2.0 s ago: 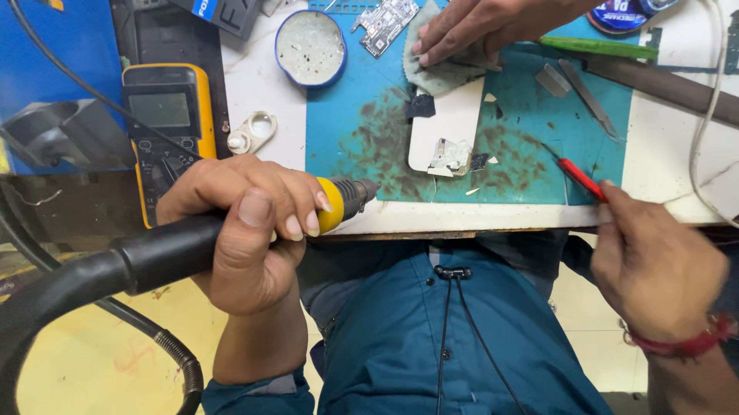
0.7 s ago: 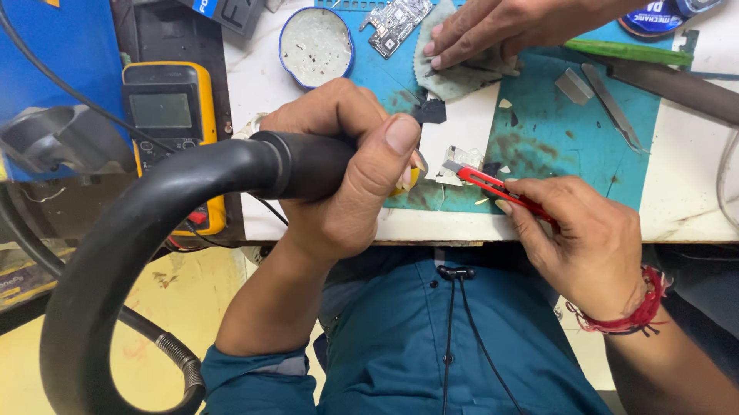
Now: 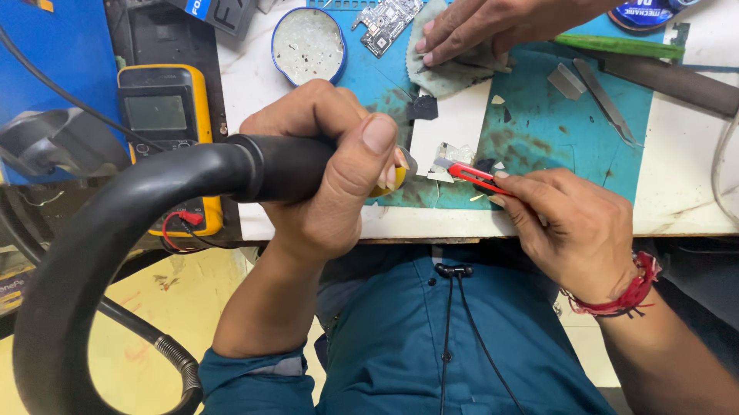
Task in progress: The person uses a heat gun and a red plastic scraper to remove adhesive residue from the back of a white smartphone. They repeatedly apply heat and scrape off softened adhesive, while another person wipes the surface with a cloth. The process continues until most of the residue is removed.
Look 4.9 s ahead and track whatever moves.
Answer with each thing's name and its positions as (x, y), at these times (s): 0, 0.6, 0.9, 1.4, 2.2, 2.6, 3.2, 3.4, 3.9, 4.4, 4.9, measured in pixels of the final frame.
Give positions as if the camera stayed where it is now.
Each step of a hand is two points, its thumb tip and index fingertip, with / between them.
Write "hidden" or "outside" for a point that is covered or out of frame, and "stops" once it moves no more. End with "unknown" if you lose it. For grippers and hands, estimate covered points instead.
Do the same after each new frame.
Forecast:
heat gun with yellow collar and black hose: (329, 168) (322, 171) (292, 199) (276, 214) (322, 159) (325, 157) (321, 156) (322, 154) (334, 145) (330, 144) (293, 211)
red plastic scraper knife: (485, 182) (482, 180) (444, 199) (471, 186) (465, 182) stops
left hand: (378, 120)/(367, 158) (363, 121)/(352, 166) (289, 164)/(294, 194) (277, 175)/(286, 204) (374, 102)/(364, 151) (375, 99)/(362, 148) (373, 98)/(359, 147) (371, 95)/(358, 144) (380, 81)/(370, 133) (379, 81)/(367, 129) (272, 181)/(281, 205)
right hand: (497, 196)/(502, 176) (493, 197)/(498, 178) (462, 222)/(462, 197) (487, 206)/(493, 187) (476, 198)/(481, 174) stops

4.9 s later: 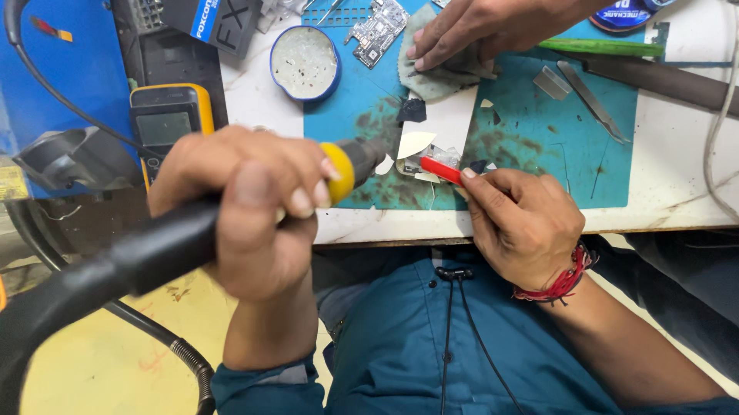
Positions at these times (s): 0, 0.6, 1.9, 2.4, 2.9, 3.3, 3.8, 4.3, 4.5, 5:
heat gun with yellow collar and black hose: (277, 198) (202, 298) (185, 301) (178, 314) (192, 285) (327, 156) (364, 128) (360, 125) (354, 123) (351, 120)
red plastic scraper knife: (450, 175) (478, 140) (483, 170) (404, 104) (493, 152) (492, 186) (482, 170) (478, 169) stops
white smartphone: (439, 121) (439, 121) (439, 121) (445, 96) (459, 120) stops
black-backed triangular glass shard: (415, 143) (413, 115) (349, 165) stops
left hand: (256, 170)/(268, 195) (129, 326)/(159, 320) (92, 339)/(137, 329) (67, 374)/(117, 353) (94, 325)/(143, 315) (380, 107)/(371, 148) (416, 77)/(401, 125) (413, 74)/(399, 123) (412, 71)/(398, 120) (405, 61)/(390, 115)
right hand: (470, 189)/(465, 171) (492, 157)/(497, 139) (464, 179)/(490, 171) (397, 128)/(432, 105) (488, 165)/(515, 138) (502, 202)/(505, 178) (497, 187)/(498, 167) (494, 187)/(492, 163) (489, 188)/(490, 163) (484, 187)/(488, 163)

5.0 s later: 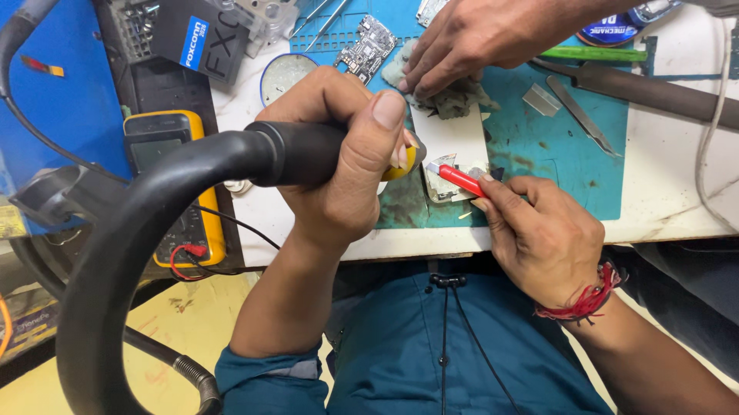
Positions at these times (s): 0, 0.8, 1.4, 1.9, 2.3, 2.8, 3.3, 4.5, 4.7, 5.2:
heat gun with yellow collar and black hose: (338, 154) (340, 143) (338, 141) (334, 139) (334, 139) (313, 158) (222, 306) (199, 326) (210, 307) (314, 193)
red plastic scraper knife: (468, 183) (471, 185) (469, 186) (470, 185) (469, 183) (473, 180) (481, 181) (492, 173) (490, 166) (490, 167)
large white glass shard with black backing: hidden hidden hidden (450, 145) (451, 147) (446, 146) (428, 147) (403, 151) (411, 149) (425, 141)
left hand: (390, 97)/(378, 147) (391, 82)/(379, 134) (379, 79)/(373, 130) (374, 75)/(368, 126) (376, 72)/(371, 125) (332, 102)/(331, 140) (162, 329)/(185, 327) (152, 341)/(186, 345) (165, 311)/(197, 318) (323, 147)/(331, 173)
right hand: (479, 201)/(482, 178) (478, 203)/(483, 178) (480, 202)/(484, 180) (480, 200)/(486, 178) (478, 201)/(485, 177) (483, 194)/(493, 177) (492, 191)/(503, 175) (496, 181)/(512, 171) stops

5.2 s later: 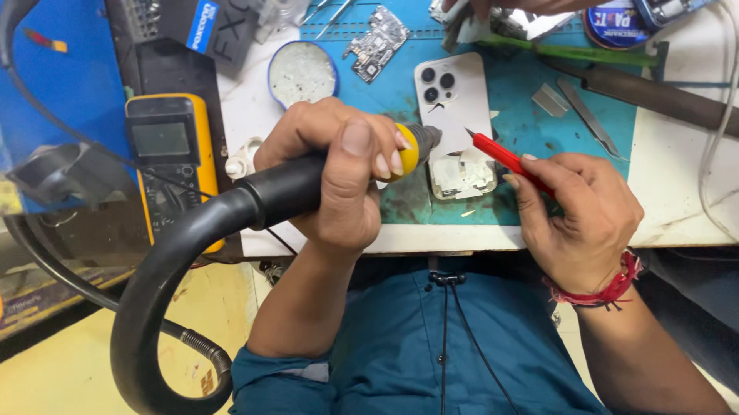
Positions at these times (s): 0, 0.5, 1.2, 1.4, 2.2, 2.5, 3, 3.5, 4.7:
heat gun with yellow collar and black hose: (341, 175) (359, 183) (346, 174) (347, 180) (240, 306) (240, 314) (288, 279) (418, 199) (288, 321)
red plastic scraper knife: (508, 160) (511, 158) (512, 160) (512, 162) (454, 191) (464, 184) (503, 213) (522, 197) (432, 240)
large white glass shard with black backing: (448, 130) (453, 127) (451, 128) (449, 131) (397, 153) stops
left hand: (354, 127)/(358, 155) (367, 148)/(369, 176) (355, 130)/(357, 163) (353, 138)/(355, 171) (171, 348)/(204, 338) (172, 350)/(208, 341) (255, 295)/(270, 299) (442, 163)/(436, 194) (286, 364)/(246, 367)
right hand: (514, 176)/(531, 161) (516, 172)/(535, 155) (516, 174)/(535, 157) (514, 179)/(536, 161) (464, 208)/(473, 188) (472, 198)/(482, 182) (508, 220)/(518, 205) (521, 210)/(537, 193) (466, 261)/(465, 242)

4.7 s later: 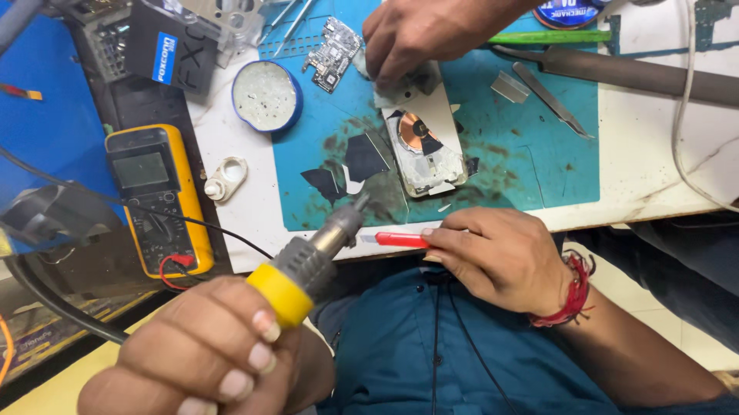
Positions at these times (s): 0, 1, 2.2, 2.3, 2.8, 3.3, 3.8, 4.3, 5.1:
heat gun with yellow collar and black hose: (240, 334) (218, 376) (239, 351) (243, 346) (385, 184) (403, 170) (394, 168) stops
red plastic scraper knife: (406, 240) (486, 198) (447, 179) (452, 198) (487, 190) (495, 192) (493, 184) (490, 183) (488, 175)
left hand: (235, 376)/(201, 382) (235, 409)/outside outside/(196, 406) outside/(198, 395) (425, 132)/(417, 169) (444, 118)/(433, 157) (439, 115)/(428, 154) stops
right hand: (442, 257)/(438, 238) (492, 211)/(502, 191) (462, 202)/(463, 182) (470, 219)/(468, 200) (496, 218)/(502, 196) (496, 217)/(505, 192) (499, 212)/(506, 185) (497, 211)/(505, 185) (499, 209)/(500, 179)

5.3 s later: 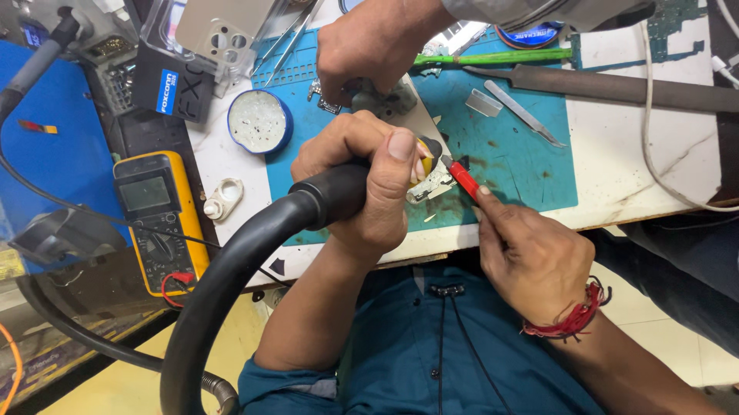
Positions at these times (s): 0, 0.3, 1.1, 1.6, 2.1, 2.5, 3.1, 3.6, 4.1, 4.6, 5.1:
heat gun with yellow collar and black hose: (372, 184) (369, 187) (340, 243) (294, 318) (299, 311) (309, 242) (321, 195) (330, 199) (338, 206) (312, 219) (230, 345)
red plastic scraper knife: (468, 184) (474, 180) (486, 175) (491, 181) (488, 170) (481, 144) (475, 142) (476, 141) (475, 142) (472, 141) (390, 211)
left hand: (404, 134)/(399, 168) (402, 136)/(398, 168) (348, 230)/(354, 247) (274, 344)/(294, 342) (284, 333)/(300, 333) (320, 230)/(327, 247) (344, 165)/(345, 192) (352, 170)/(353, 195) (360, 179)/(362, 207) (315, 209)/(321, 228) (187, 390)/(190, 389)
right hand: (481, 216)/(479, 185) (489, 205)/(488, 186) (501, 189)/(504, 173) (509, 193)/(510, 179) (505, 180)/(503, 162) (497, 149)/(500, 133) (494, 147)/(498, 134) (492, 145)/(497, 133) (491, 144)/(494, 131) (490, 147)/(493, 131) (440, 221)/(417, 203)

